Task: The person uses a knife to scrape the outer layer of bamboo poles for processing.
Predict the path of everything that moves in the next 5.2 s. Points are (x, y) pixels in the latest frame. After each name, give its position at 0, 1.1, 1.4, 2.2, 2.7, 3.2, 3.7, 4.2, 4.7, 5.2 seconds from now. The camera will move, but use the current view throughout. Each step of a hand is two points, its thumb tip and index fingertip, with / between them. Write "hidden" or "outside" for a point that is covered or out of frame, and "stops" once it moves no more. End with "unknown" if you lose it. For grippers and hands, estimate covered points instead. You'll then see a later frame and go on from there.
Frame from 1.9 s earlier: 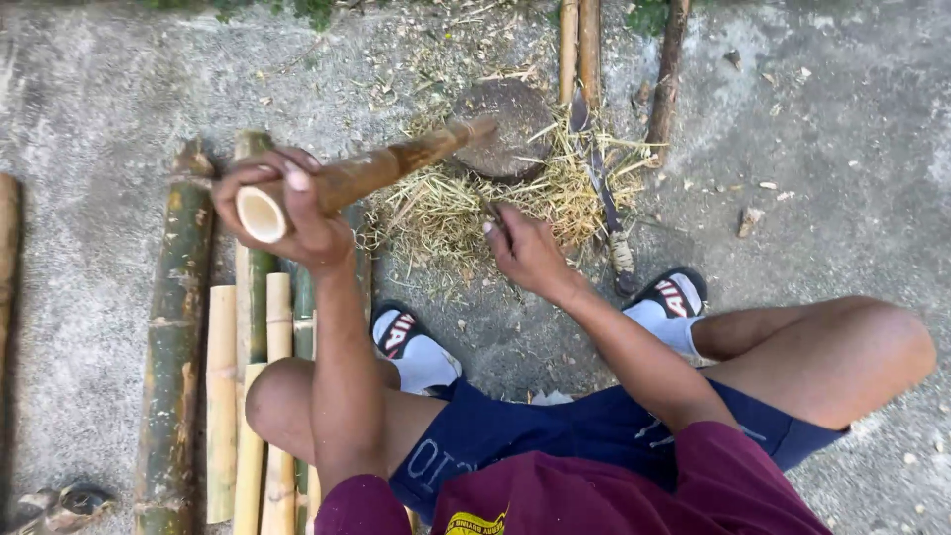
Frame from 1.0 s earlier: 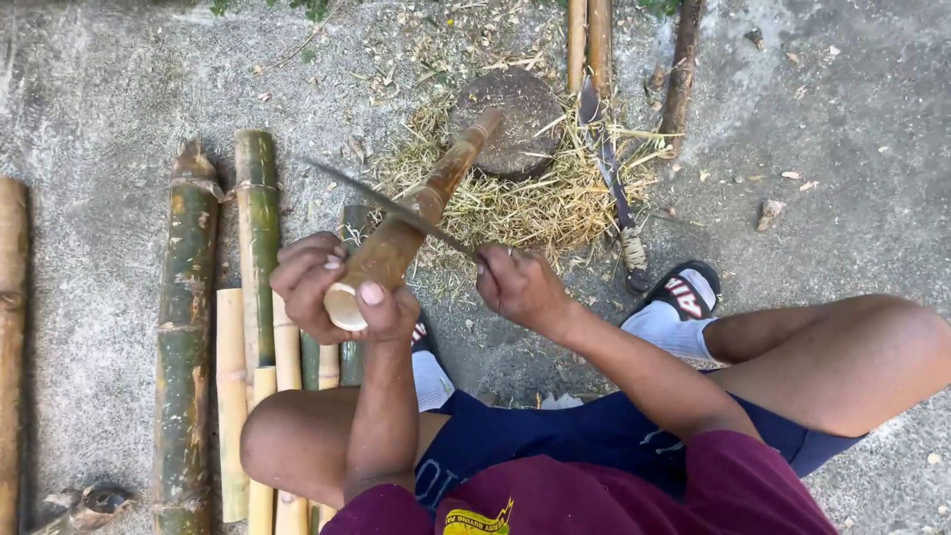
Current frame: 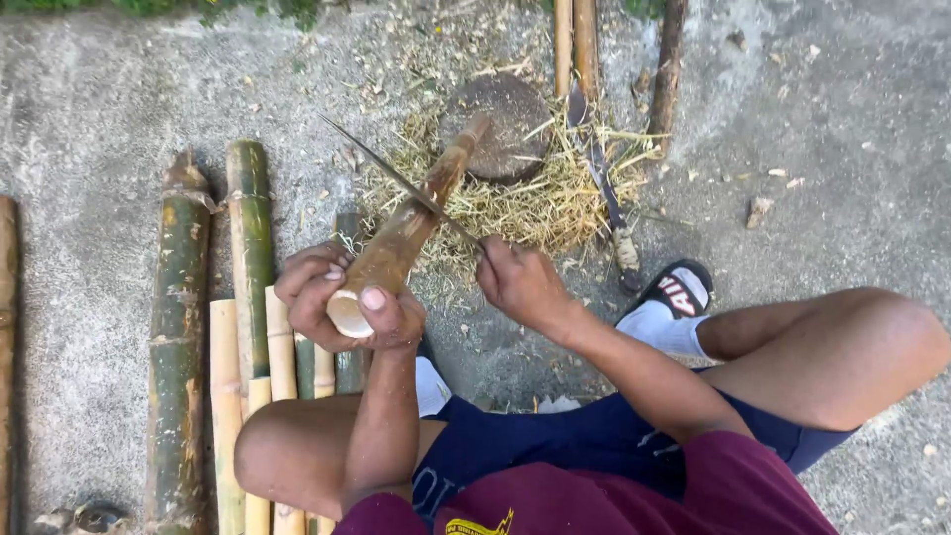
tan bamboo pole: (415, 220) (395, 205) (396, 200) (385, 224) (385, 214) (394, 214) (385, 209) (379, 206) (353, 182) (367, 184)
long-bladed knife: (412, 189) (374, 212) (394, 210) (364, 210) (392, 180) (369, 226) (387, 190) (420, 167) (414, 161) (328, 180)
left hand: (373, 290)/(333, 277) (341, 272)/(296, 255) (339, 273)/(301, 258) (334, 283)/(294, 259) (314, 281)/(278, 258) (335, 289)/(286, 271) (314, 286)/(272, 275) (309, 284)/(264, 268) (254, 208)/(211, 189) (273, 235)/(240, 210)
right hand: (483, 251)/(489, 247) (466, 255)/(466, 249) (469, 253)/(467, 242) (461, 266)/(464, 258) (469, 242)/(471, 247) (459, 258)/(459, 252) (465, 250)/(470, 248) (469, 226)/(469, 225) (474, 213)/(469, 218) (445, 227)/(444, 222)

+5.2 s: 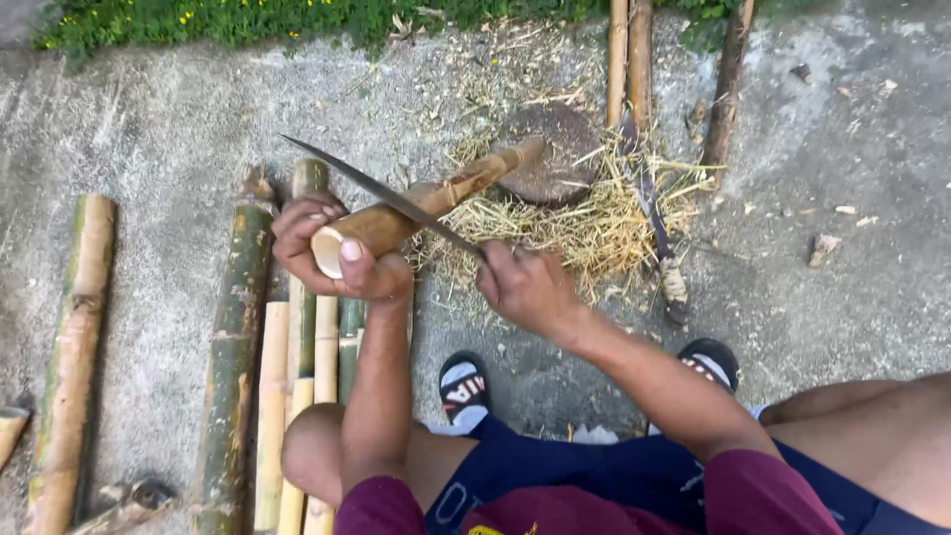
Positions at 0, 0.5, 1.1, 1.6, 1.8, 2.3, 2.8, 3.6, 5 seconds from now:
long-bladed knife: (394, 199) (425, 180) (466, 175) (424, 197) (449, 176) (437, 192) (414, 204) (446, 194) (460, 179)
left hand: (345, 238)/(321, 216) (348, 243)/(319, 226) (369, 263)/(337, 242) (354, 260)/(323, 244) (352, 257)/(322, 238) (349, 252)/(314, 236) (364, 252)/(326, 239) (356, 251)/(324, 242) (332, 251)/(300, 235)
right hand: (494, 249)/(493, 245) (503, 248)/(504, 253) (519, 241)/(518, 251) (499, 255)/(501, 251) (512, 244)/(515, 249) (506, 249)/(503, 250) (490, 266)/(491, 260) (496, 254)/(493, 252) (514, 234)/(516, 235)

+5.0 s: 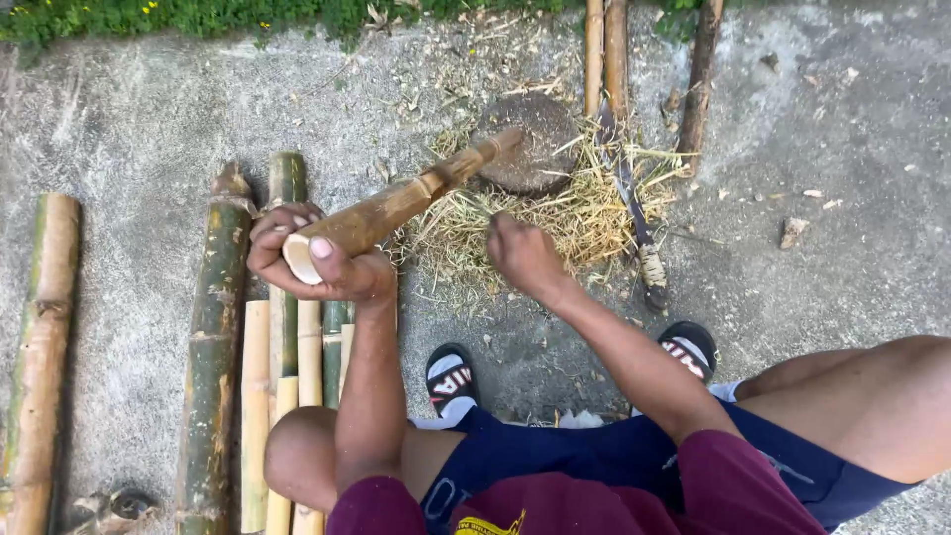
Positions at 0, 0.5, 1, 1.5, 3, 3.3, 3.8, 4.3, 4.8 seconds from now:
long-bladed knife: (446, 181) (428, 196) (397, 206) (389, 213) (478, 176) (417, 198) (385, 218) (440, 187) (470, 179)
left hand: (318, 247)/(286, 233) (323, 251)/(288, 240) (333, 246)/(307, 232) (342, 238)/(318, 223) (331, 242)/(311, 231) (331, 240)/(312, 229) (354, 249)/(327, 238) (340, 247)/(316, 235) (338, 241)/(310, 233)
right hand: (501, 234)/(502, 235) (496, 240)/(494, 249) (480, 257)/(474, 258) (475, 267)/(472, 264) (516, 222)/(510, 233) (480, 256)/(479, 261) (470, 268)/(471, 269) (481, 242)/(484, 244) (507, 230)/(506, 237)

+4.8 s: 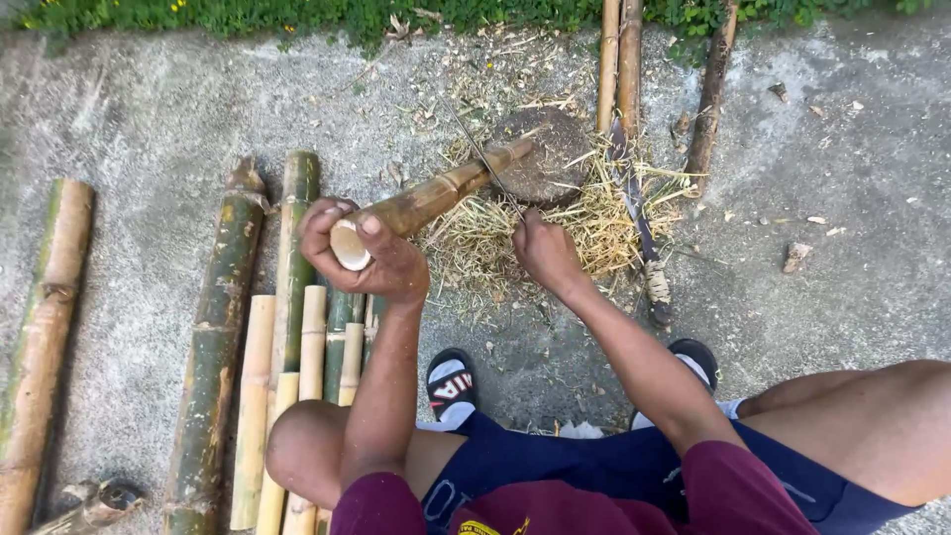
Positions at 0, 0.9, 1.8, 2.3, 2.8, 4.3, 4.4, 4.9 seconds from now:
long-bladed knife: (489, 168) (441, 177) (437, 183) (411, 190) (431, 191) (482, 172) (477, 174) (457, 184)
left hand: (366, 219)/(336, 210) (363, 225)/(325, 211) (380, 232)/(334, 215) (379, 236)/(328, 215) (372, 261)/(336, 210) (366, 236)/(334, 216) (368, 246)/(337, 228) (367, 249)/(338, 226)
right hand: (523, 222)/(521, 228) (497, 251)/(501, 251) (494, 249)/(493, 251) (493, 249)/(491, 252) (496, 260)/(492, 264) (518, 238)/(518, 241) (515, 233)/(516, 235) (512, 243)/(508, 247)

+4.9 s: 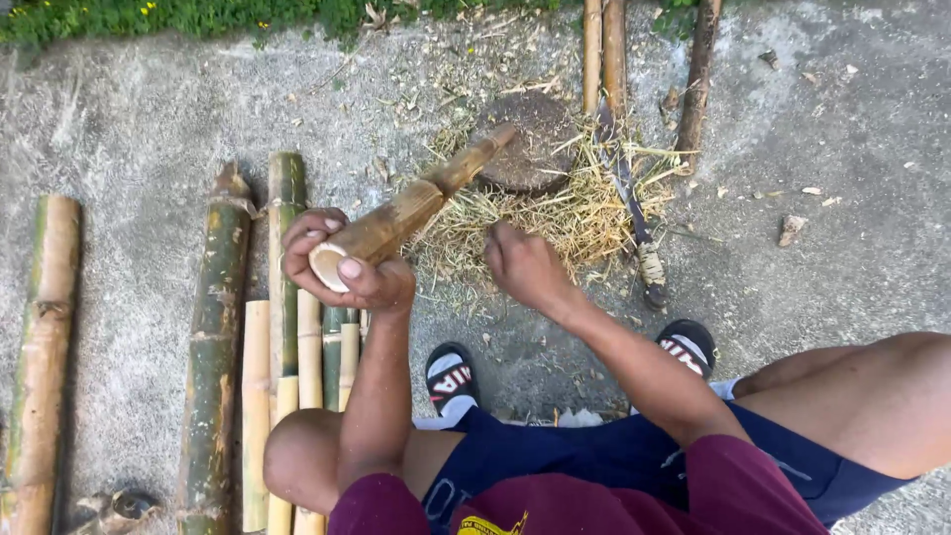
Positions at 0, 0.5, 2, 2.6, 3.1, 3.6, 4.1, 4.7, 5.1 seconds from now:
tan bamboo pole: (416, 204) (414, 206) (416, 207) (415, 203) (417, 199) (416, 210) (413, 211) (406, 226) (409, 215)
long-bladed knife: (440, 189) (408, 205) (429, 196) (441, 182) (432, 186) (366, 224) (430, 199) (481, 192) (438, 199)
left hand: (346, 264)/(317, 243) (344, 263)/(316, 244) (352, 258)/(325, 244) (349, 261)/(323, 247) (355, 265)/(322, 251) (351, 254)/(321, 247) (350, 262)/(324, 251) (325, 256)/(303, 248) (329, 262)/(318, 244)
right hand: (500, 243)/(496, 248) (484, 260)/(479, 265) (479, 256)/(482, 252) (502, 242)/(494, 247) (491, 269)/(494, 261) (468, 270)/(472, 268) (485, 246)/(482, 250) (528, 247)/(524, 248) (497, 253)/(491, 256)

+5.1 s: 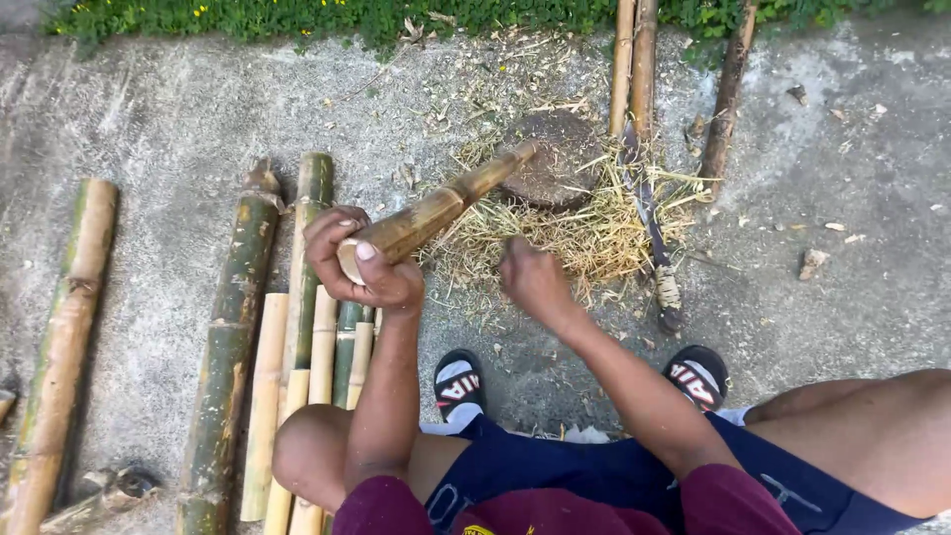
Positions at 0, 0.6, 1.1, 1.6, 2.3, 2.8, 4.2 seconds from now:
long-bladed knife: (462, 198) (458, 190) (451, 197) (427, 212) (438, 187) (396, 227) (458, 183)
right hand: (516, 254)/(509, 258) (500, 252)/(504, 251) (497, 257)/(496, 264) (489, 272)/(487, 275) (498, 262)/(496, 264) (483, 279)/(485, 276) (507, 242)/(505, 252)

